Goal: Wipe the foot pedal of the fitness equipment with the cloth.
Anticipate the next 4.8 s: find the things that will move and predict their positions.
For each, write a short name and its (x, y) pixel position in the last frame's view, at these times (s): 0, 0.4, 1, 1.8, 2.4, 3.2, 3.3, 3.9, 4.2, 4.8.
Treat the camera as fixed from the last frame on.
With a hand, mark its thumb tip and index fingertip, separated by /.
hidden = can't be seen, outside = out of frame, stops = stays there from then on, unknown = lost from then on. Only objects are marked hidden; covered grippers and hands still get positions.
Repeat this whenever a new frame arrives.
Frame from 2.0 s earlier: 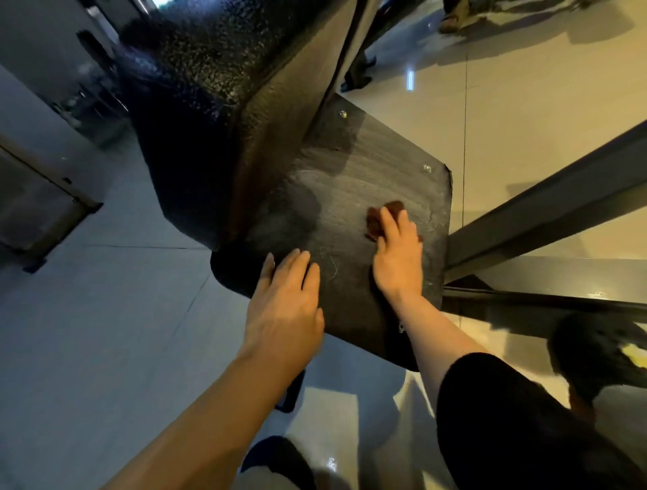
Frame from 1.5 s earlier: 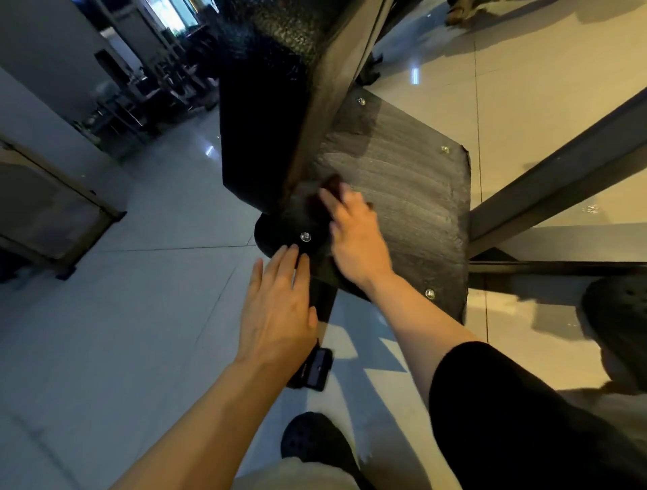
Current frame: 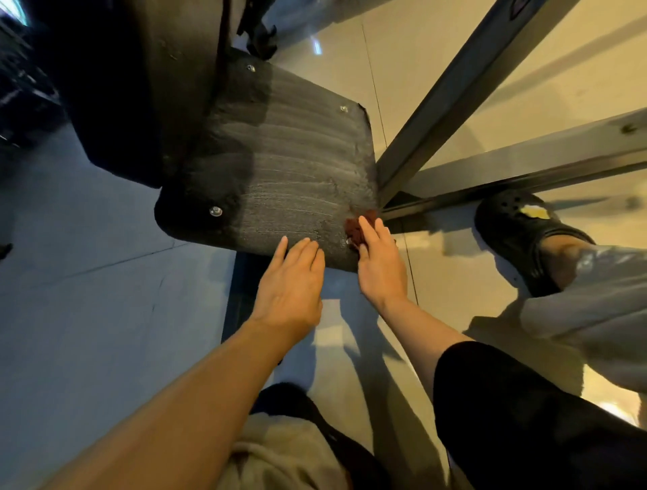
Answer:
dark red-brown cloth: (361, 227) (323, 205) (344, 183) (219, 170) (213, 147) (266, 191) (254, 190) (222, 189) (313, 142) (254, 122)
left hand: (321, 278)/(322, 231) (323, 275)/(316, 226) (281, 277)/(270, 237) (244, 242)/(225, 206) (245, 258)/(211, 221) (290, 280)/(248, 246) (292, 278)/(248, 243) (286, 250)/(253, 221) (283, 250)/(257, 216) (284, 210)/(259, 177)
right hand: (364, 243)/(364, 214) (334, 221)/(327, 188) (345, 193)/(346, 168) (230, 193)/(201, 170) (217, 168)/(199, 149) (285, 209)/(258, 181) (262, 214)/(237, 188) (250, 204)/(219, 184) (309, 154)/(311, 134) (254, 141)/(242, 119)

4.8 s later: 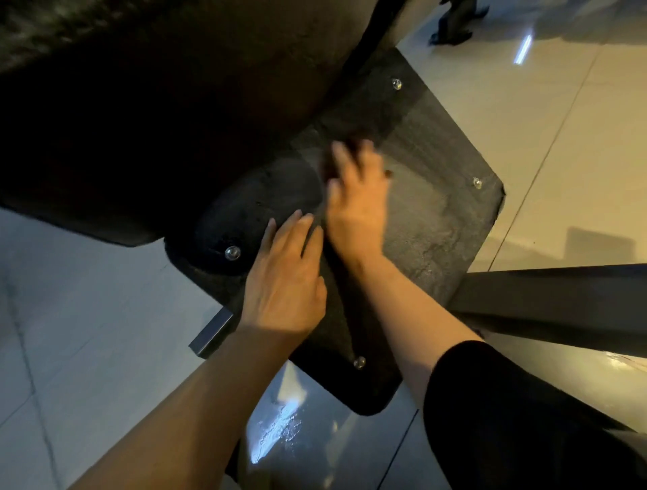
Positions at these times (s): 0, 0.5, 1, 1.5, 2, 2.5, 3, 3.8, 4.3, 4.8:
dark red-brown cloth: (352, 160) (364, 129) (355, 101) (357, 106) (279, 171) (351, 209) (327, 259) (256, 331) (326, 352) (258, 290)
left hand: (314, 282)/(313, 230) (344, 235)/(338, 182) (354, 214)/(342, 161) (350, 221)/(339, 170) (279, 281)/(267, 229) (265, 354)/(255, 294) (255, 385)/(242, 318) (261, 339)/(253, 329) (281, 334)/(282, 310) (238, 343)/(227, 303)
right hand: (338, 182)/(343, 148) (354, 158)/(357, 124) (347, 134)/(344, 92) (357, 133)/(352, 94) (273, 201)/(259, 167) (337, 235)/(344, 196) (311, 288)/(320, 248) (270, 367)/(275, 284) (339, 342)/(336, 302) (248, 312)/(256, 294)

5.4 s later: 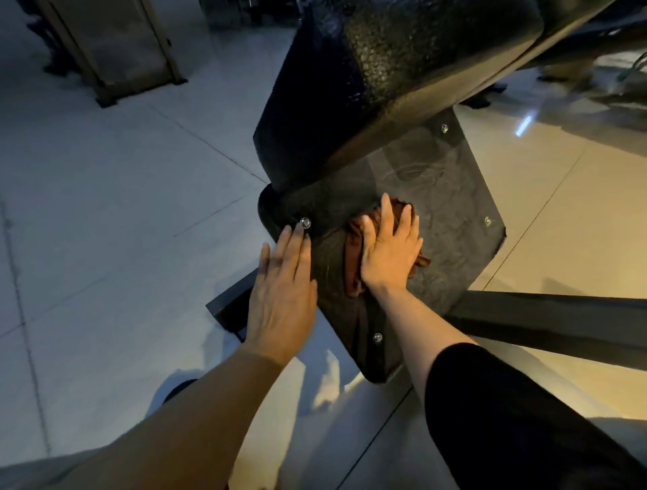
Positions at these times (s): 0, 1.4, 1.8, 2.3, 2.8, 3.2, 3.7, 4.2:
dark red-brown cloth: (374, 237) (357, 198) (357, 187) (400, 174) (428, 154) (423, 139) (421, 142) (407, 139)
left hand: (310, 285)/(302, 234) (319, 269)/(307, 220) (330, 260)/(330, 218) (370, 250)/(377, 219) (392, 240)/(388, 213) (388, 243)/(386, 216) (389, 241)/(388, 213) (376, 249)/(374, 224)
right hand: (367, 217)/(386, 197) (332, 211)/(345, 176) (338, 206)/(337, 176) (387, 180)/(390, 155) (416, 155)/(427, 133) (409, 146)/(418, 125) (405, 150)/(414, 125) (388, 144)/(396, 124)

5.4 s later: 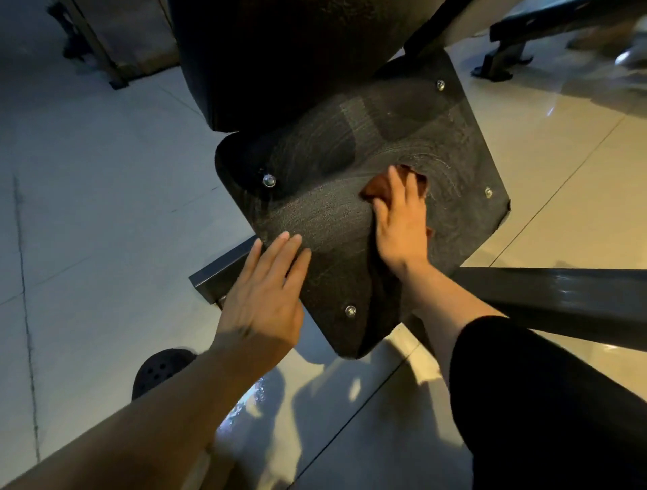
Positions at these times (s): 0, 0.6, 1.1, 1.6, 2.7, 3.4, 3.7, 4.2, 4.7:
dark red-brown cloth: (394, 186) (433, 181) (470, 188) (467, 186) (426, 267) (348, 244) (282, 230) (323, 264) (340, 259)
left hand: (292, 293)/(298, 251) (339, 250)/(330, 225) (341, 255)/(334, 229) (340, 254)/(336, 229) (304, 310)/(297, 267) (257, 309)/(257, 252) (253, 311)/(251, 259) (289, 318)/(288, 284) (277, 324)/(280, 277)
right hand: (379, 195)/(393, 165) (421, 178)/(437, 162) (459, 181)/(476, 171) (453, 183)/(473, 167) (405, 263)/(427, 241) (325, 246)/(353, 224) (265, 255)/(275, 215) (298, 285)/(312, 249) (317, 263)/(344, 235)

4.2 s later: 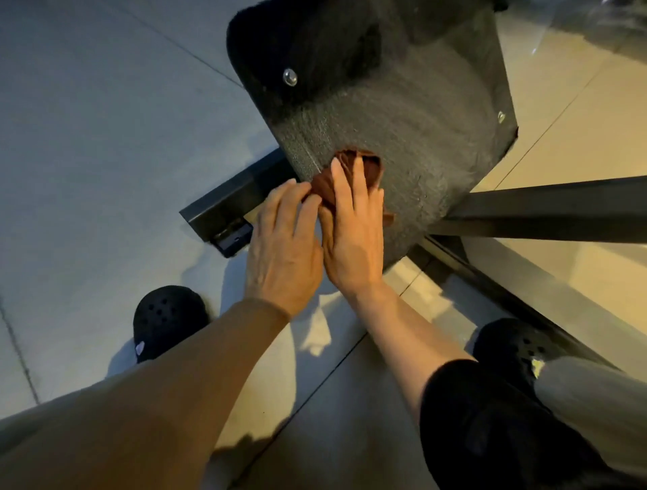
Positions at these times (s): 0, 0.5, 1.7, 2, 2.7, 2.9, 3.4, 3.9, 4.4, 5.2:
dark red-brown cloth: (349, 179) (365, 175) (389, 107) (342, 92) (354, 23) (365, 18) (417, 31) (437, 21) (475, 31) outside
left hand: (315, 235)/(313, 199) (300, 244)/(305, 191) (294, 216)/(297, 171) (303, 178)/(301, 126) (298, 151)/(300, 87) (308, 146)/(309, 84) (344, 154)/(346, 97) (370, 129)/(372, 82) (392, 117)/(392, 73) (351, 127)/(340, 79)
right hand: (323, 201)/(335, 164) (342, 179)/(368, 149) (378, 118)/(390, 81) (330, 111)/(331, 63) (331, 50)/outside (347, 46)/outside (397, 42)/(413, 3) (419, 25)/outside (466, 31)/(483, 12) (364, 13)/outside

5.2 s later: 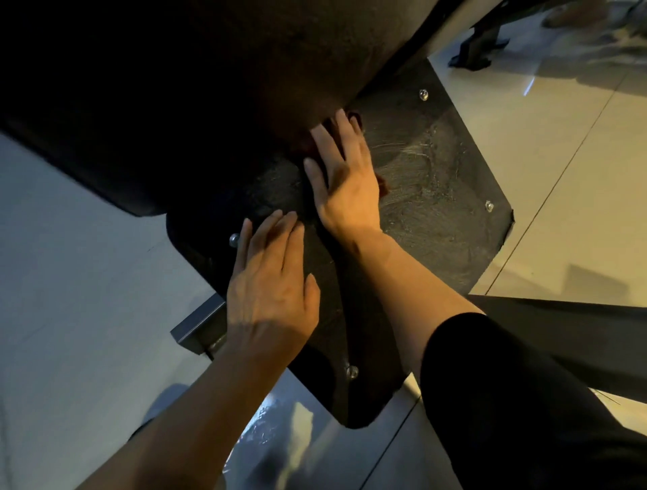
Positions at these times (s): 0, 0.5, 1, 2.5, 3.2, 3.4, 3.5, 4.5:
dark red-brown cloth: (332, 136) (229, 237) (275, 232) (435, 185) (366, 233) (284, 278) (347, 257) (396, 205)
left hand: (309, 271)/(293, 223) (252, 347)/(226, 301) (289, 347)/(277, 297) (340, 314)/(330, 267) (295, 381)/(278, 329) (307, 390)/(288, 341) (324, 402)/(308, 346) (374, 336)/(365, 287)
right hand: (311, 156)/(314, 122) (214, 266)/(208, 219) (267, 258)/(247, 220) (424, 195)/(438, 167) (348, 251)/(358, 212) (291, 306)/(272, 266) (345, 281)/(340, 239) (391, 222)/(395, 184)

